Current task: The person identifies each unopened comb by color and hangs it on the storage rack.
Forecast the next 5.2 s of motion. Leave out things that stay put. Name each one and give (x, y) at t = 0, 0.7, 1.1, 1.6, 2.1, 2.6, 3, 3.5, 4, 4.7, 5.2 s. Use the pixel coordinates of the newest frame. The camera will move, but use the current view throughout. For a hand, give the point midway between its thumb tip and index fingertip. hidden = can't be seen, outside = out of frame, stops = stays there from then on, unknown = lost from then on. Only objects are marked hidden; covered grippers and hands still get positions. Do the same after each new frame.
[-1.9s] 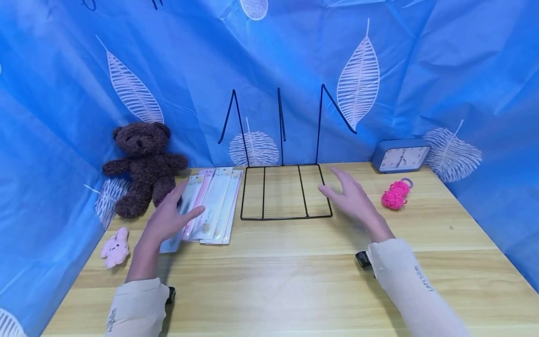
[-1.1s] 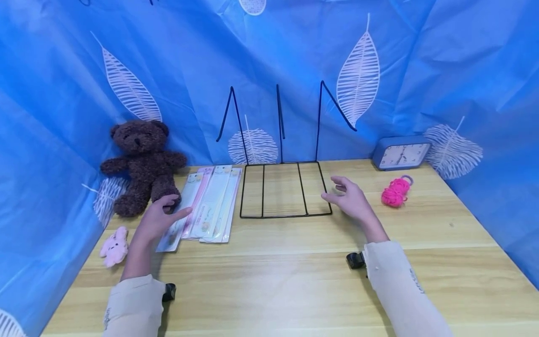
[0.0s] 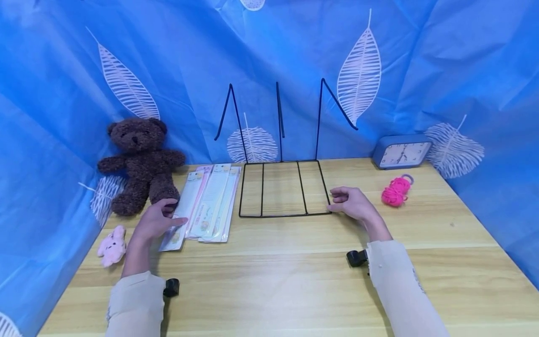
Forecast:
cream comb in clear packet: (183, 210) (187, 208) (187, 204) (192, 192) (197, 187) (194, 181) (194, 171) (189, 164) (190, 171) (200, 181) (206, 180)
left hand: (179, 211) (180, 206) (180, 201) (183, 191) (187, 187) (186, 183) (184, 183) (179, 184) (179, 193) (186, 200) (190, 198)

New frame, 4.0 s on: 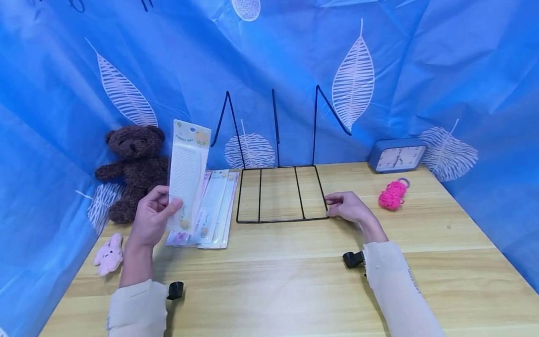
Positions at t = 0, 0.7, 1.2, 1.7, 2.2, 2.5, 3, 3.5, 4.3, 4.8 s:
cream comb in clear packet: (187, 176) (197, 186) (202, 185) (211, 181) (220, 174) (223, 168) (227, 155) (231, 147) (235, 138) (234, 136)
left hand: (176, 198) (184, 205) (188, 204) (199, 198) (211, 190) (216, 184) (218, 171) (224, 162) (229, 154) (228, 149)

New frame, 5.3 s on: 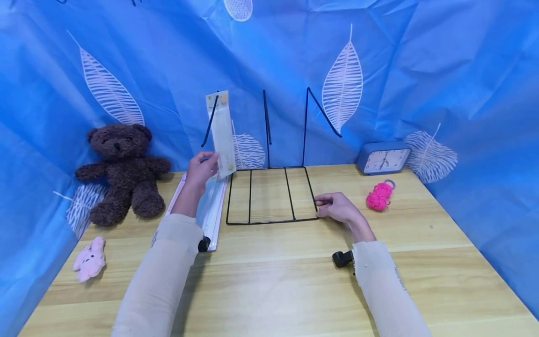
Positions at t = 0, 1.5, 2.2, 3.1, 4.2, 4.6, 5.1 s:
cream comb in clear packet: (205, 208) (205, 208) (200, 210) (204, 201) (190, 198) (189, 188) (190, 177)
left hand: (216, 153) (198, 194) (203, 194) (200, 188) (183, 183) (182, 177) (178, 171)

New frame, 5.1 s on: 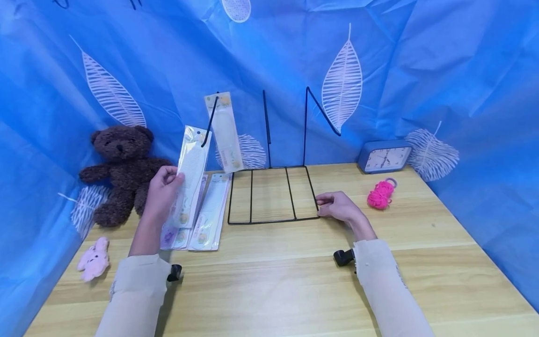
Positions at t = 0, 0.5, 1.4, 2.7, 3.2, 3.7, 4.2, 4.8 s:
cream comb in clear packet: (190, 177) (187, 174) (184, 180) (195, 179) (205, 174) (214, 168) (219, 156) (220, 149)
left hand: (179, 172) (174, 171) (169, 179) (182, 175) (193, 172) (202, 165) (208, 154) (209, 148)

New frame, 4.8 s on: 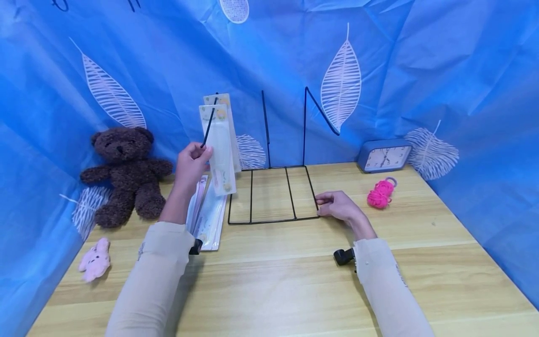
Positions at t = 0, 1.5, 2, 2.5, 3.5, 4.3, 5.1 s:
cream comb in clear packet: (211, 211) (211, 211) (211, 211) (211, 211) (210, 211) (201, 205) (197, 193)
left hand: (209, 148) (209, 157) (208, 178) (211, 188) (212, 192) (196, 181) (186, 168)

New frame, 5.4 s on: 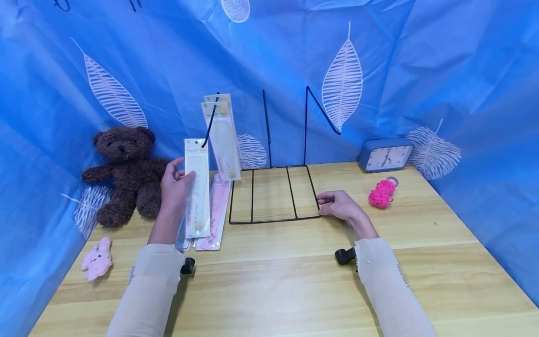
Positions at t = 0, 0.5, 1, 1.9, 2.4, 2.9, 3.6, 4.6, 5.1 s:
cream comb in clear packet: (197, 188) (193, 177) (186, 171) (182, 177) (190, 183) (196, 187) (201, 179) (216, 163) (220, 156)
left hand: (184, 163) (180, 154) (172, 149) (172, 166) (181, 173) (185, 178) (190, 165) (203, 150) (207, 145)

